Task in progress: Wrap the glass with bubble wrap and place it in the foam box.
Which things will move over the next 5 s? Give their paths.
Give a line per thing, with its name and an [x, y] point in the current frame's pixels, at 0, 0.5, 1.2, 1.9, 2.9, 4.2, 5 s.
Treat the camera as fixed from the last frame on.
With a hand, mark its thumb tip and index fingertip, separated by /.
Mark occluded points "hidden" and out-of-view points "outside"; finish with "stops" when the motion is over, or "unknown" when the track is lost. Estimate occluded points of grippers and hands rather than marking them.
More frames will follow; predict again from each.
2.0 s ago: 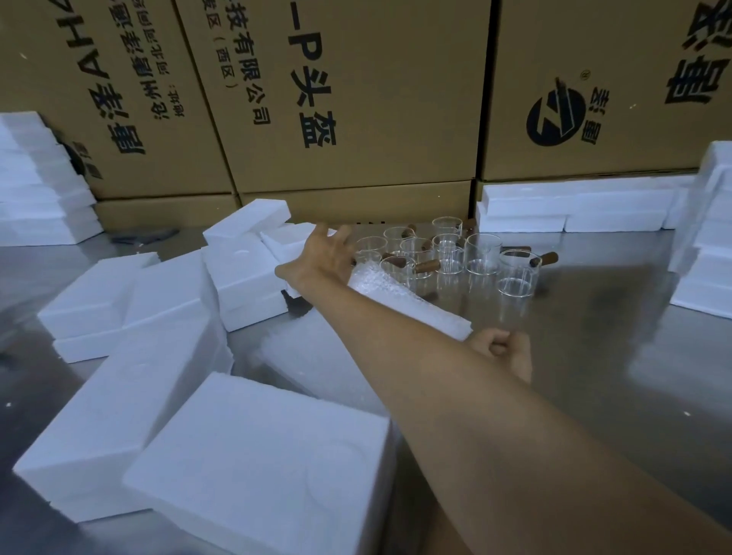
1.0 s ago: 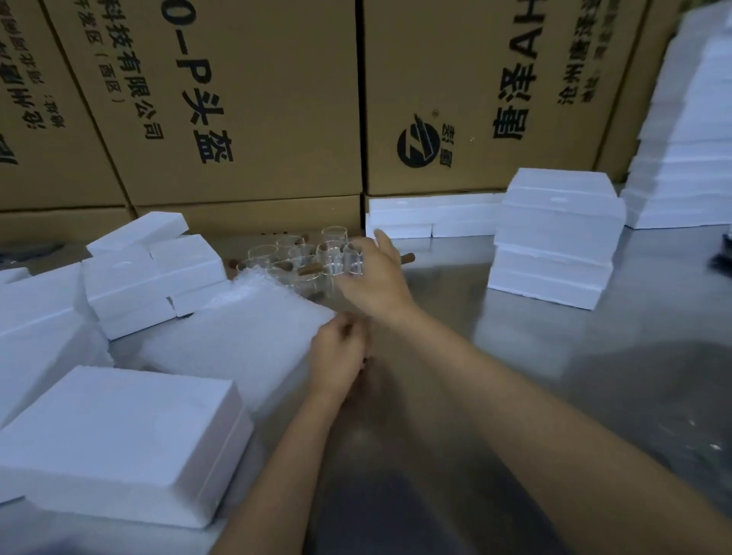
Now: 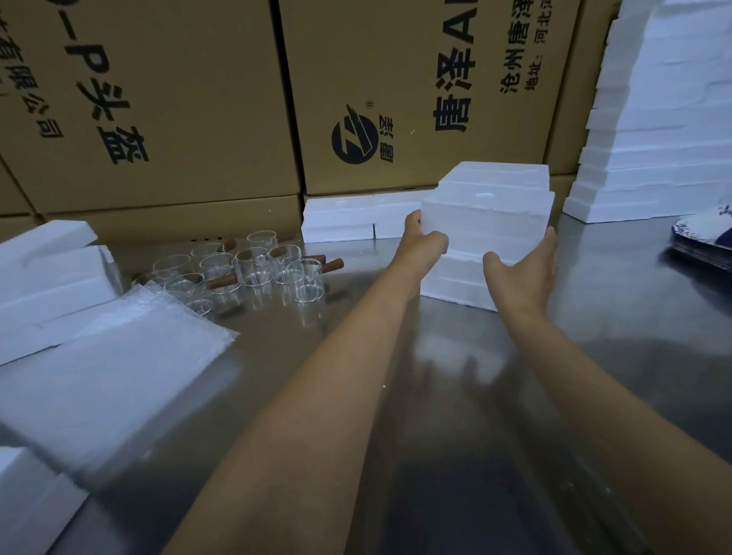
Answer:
white foam box base: [483, 239] [387, 283] [233, 465] stops
white foam box lid: [486, 208] [389, 238] [299, 314] [176, 387] stops
glass cup with wooden handle: [307, 279] [307, 279] [307, 279] [299, 275] [279, 296] [295, 320] [313, 317]
left hand: [438, 251]/[424, 219] [333, 305]/[329, 259] [258, 323]/[264, 313] [231, 331]/[251, 327] [311, 331]/[269, 269] [291, 353]/[265, 284] [311, 358]/[287, 297]
right hand: [493, 254]/[547, 229] [413, 294]/[461, 246] [368, 296]/[365, 303] [299, 283]/[302, 262] [256, 320]/[299, 262] [279, 331]/[287, 319] [318, 320]/[277, 336]

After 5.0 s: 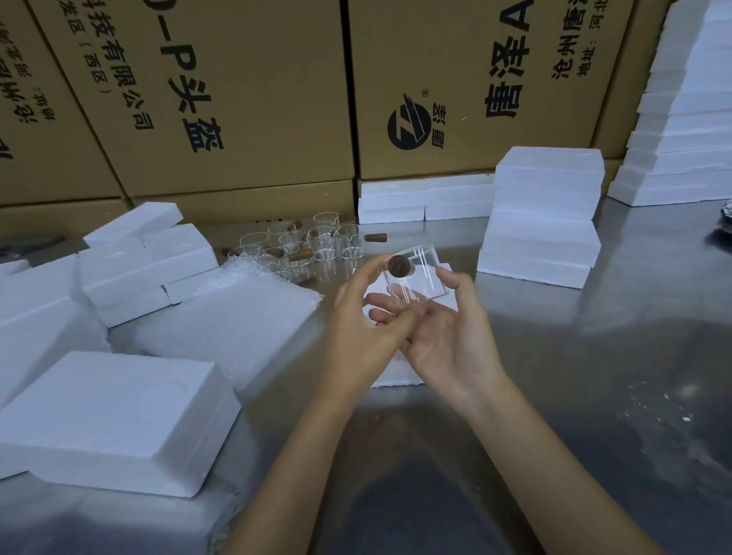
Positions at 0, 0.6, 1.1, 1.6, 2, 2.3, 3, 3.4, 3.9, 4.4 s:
glass cup with wooden handle: [413, 276] [410, 282] [405, 285] [401, 281] [401, 272] [388, 275] [422, 258] [432, 249] [363, 293] [393, 285]
bubble wrap bag: [226, 317] [226, 317] [226, 317] [226, 317] [226, 317] [226, 317] [234, 308] [244, 305] [338, 299] [369, 265]
left hand: [414, 307]/[395, 258] [422, 311]/[396, 255] [413, 312]/[389, 251] [409, 310]/[380, 258] [405, 304]/[378, 255] [400, 283]/[374, 260] [273, 325]/[258, 314] [278, 312]/[291, 309] [320, 290]/[326, 285] [373, 285]/[384, 284]
right hand: [428, 274]/[384, 290] [424, 279]/[390, 286] [450, 256]/[440, 273] [442, 278]/[438, 274] [441, 279]/[434, 279] [411, 292]/[402, 313] [438, 282]/[424, 296] [448, 282]/[437, 285] [388, 314]/[385, 312] [417, 291]/[405, 305]

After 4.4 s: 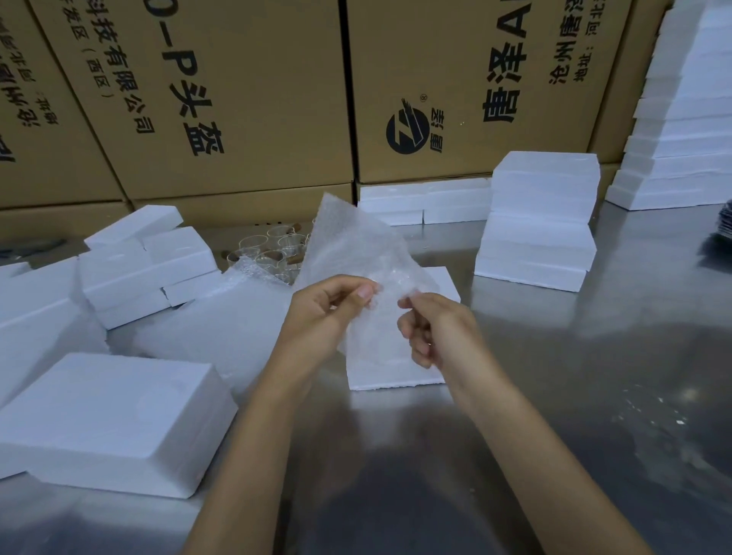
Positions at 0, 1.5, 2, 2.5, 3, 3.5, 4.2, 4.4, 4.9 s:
glass cup with wooden handle: [389, 288] [374, 303] [376, 314] [319, 292] [400, 297] [397, 355] [395, 366] stops
bubble wrap bag: [364, 269] [399, 315] [411, 327] [340, 272] [424, 262] [404, 328] [400, 362] stops
left hand: [368, 288]/[380, 288] [378, 271]/[370, 268] [389, 281]/[380, 275] [299, 251]/[328, 246] [386, 296]/[381, 275] [404, 375]/[409, 325] [391, 355]/[400, 338] [385, 364]/[375, 360] [386, 351]/[394, 356]
right hand: [412, 294]/[401, 308] [398, 336]/[384, 335] [409, 350]/[394, 344] [392, 344]/[385, 355] [430, 274]/[429, 287] [421, 318]/[439, 332] [424, 314]/[403, 324] [408, 330]/[387, 355] [424, 320]/[402, 342]

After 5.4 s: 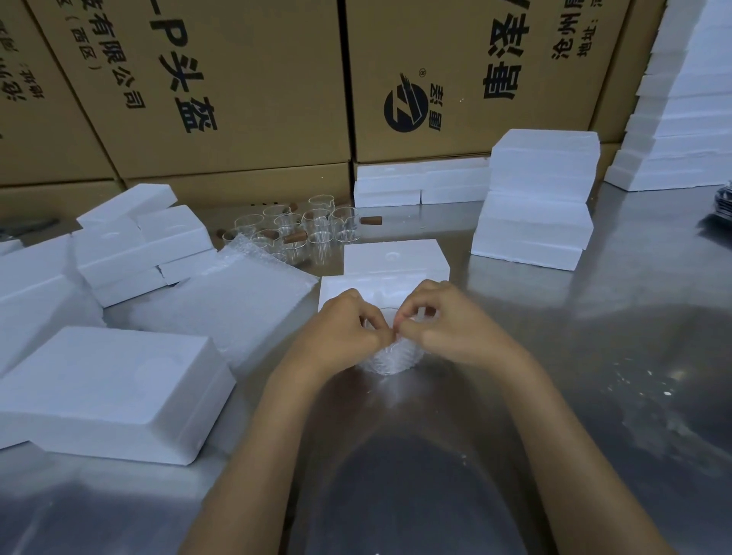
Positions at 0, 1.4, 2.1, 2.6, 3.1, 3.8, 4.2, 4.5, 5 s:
white foam box base: [381, 294] [387, 313] [394, 322] [394, 322] [394, 322] [394, 322] [397, 327] [396, 308] [401, 293]
white foam box lid: [395, 257] [395, 257] [395, 257] [395, 257] [398, 257] [397, 290] [397, 287] [396, 271] [400, 259]
glass cup with wooden handle: [390, 343] [354, 287] [363, 297] [371, 298] hidden hidden hidden hidden hidden
bubble wrap bag: [391, 341] [360, 287] [371, 297] [381, 301] [381, 301] hidden hidden hidden hidden
left hand: [397, 332]/[394, 340] [361, 297]/[333, 261] [371, 288]/[351, 275] [331, 259]/[357, 264] [338, 239]/[330, 225] [353, 280]/[338, 261] [348, 270]/[332, 266] [374, 292]/[348, 260] [368, 293]/[354, 251]
right hand: [398, 322]/[392, 331] [394, 315]/[391, 304] [412, 301]/[414, 317] [455, 256]/[430, 255] [475, 233]/[467, 226] [444, 271]/[454, 266] [445, 269]/[456, 272] [437, 274]/[456, 262] [441, 266]/[446, 254]

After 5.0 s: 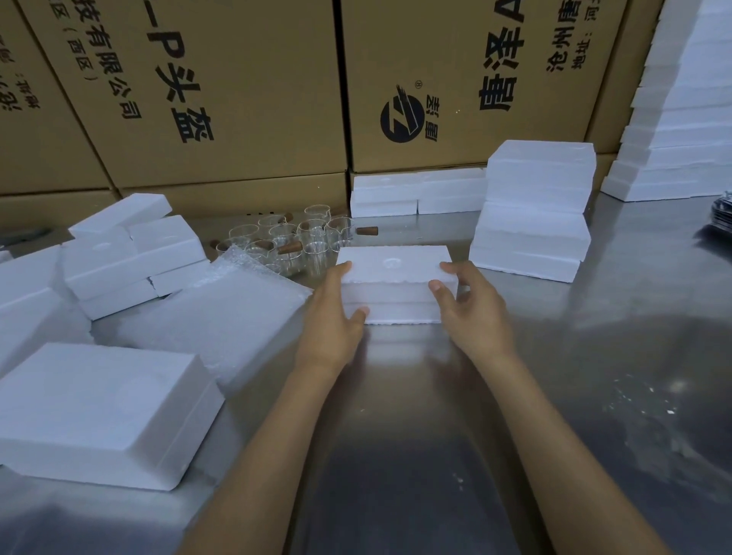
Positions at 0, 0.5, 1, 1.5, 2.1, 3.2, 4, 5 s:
white foam box base: [396, 308] [397, 257] [399, 238] stops
white foam box lid: [395, 271] [397, 230] [396, 213] stops
white foam box base: [526, 266] [526, 266] [526, 266] [531, 259] [484, 294] [407, 326] stops
white foam box lid: [531, 233] [531, 233] [531, 233] [535, 230] [485, 260] [399, 259] [400, 269] [400, 269]
glass cup with wooden handle: [260, 253] [260, 253] [260, 253] [260, 253] [260, 253] [260, 253] [264, 253] [398, 281]
left hand: [363, 306]/[349, 263] [371, 259]/[361, 227] [356, 249]/[361, 206] [480, 264]/[490, 220] [425, 300]/[444, 257] [363, 269]/[367, 262] [283, 265]/[254, 240] [385, 298]/[370, 255]
right hand: [437, 279]/[442, 267] [434, 231]/[438, 221] [425, 231]/[436, 196] [561, 248]/[592, 225] [521, 290]/[540, 255] [444, 256]/[437, 259] [488, 259]/[463, 265] [380, 298]/[405, 274]

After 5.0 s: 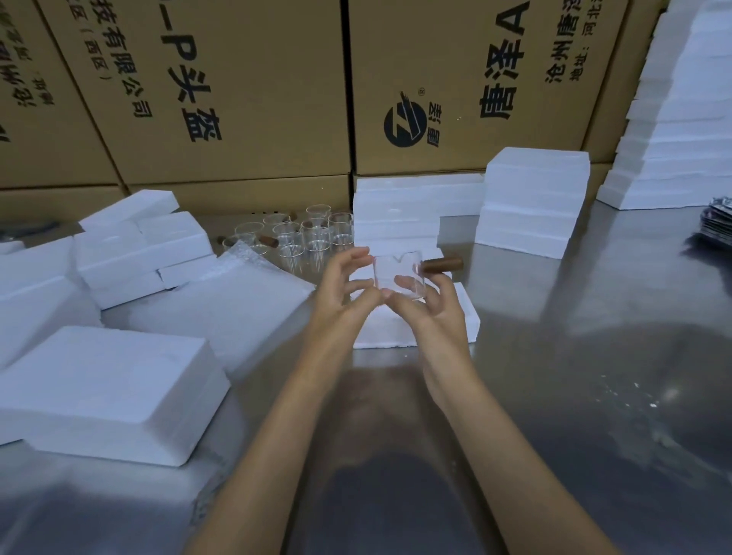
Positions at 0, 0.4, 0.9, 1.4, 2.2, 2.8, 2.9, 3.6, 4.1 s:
glass cup with wooden handle: [398, 276] [405, 274] [400, 273] [406, 265] [424, 277] [406, 271] [406, 272] [390, 273] [396, 263]
left hand: [386, 290]/[372, 251] [403, 296]/[380, 251] [398, 302]/[377, 249] [395, 295]/[383, 241] [421, 309]/[394, 253] [408, 297]/[388, 246] [416, 301]/[386, 247] [389, 304]/[376, 243] [412, 287]/[380, 238]
right hand: [381, 290]/[405, 270] [394, 291]/[405, 275] [372, 298]/[421, 270] [419, 274]/[398, 275] [444, 272]/[386, 285] [409, 279]/[408, 269] [407, 279]/[412, 267] [427, 277]/[421, 272] [426, 277]/[416, 310]

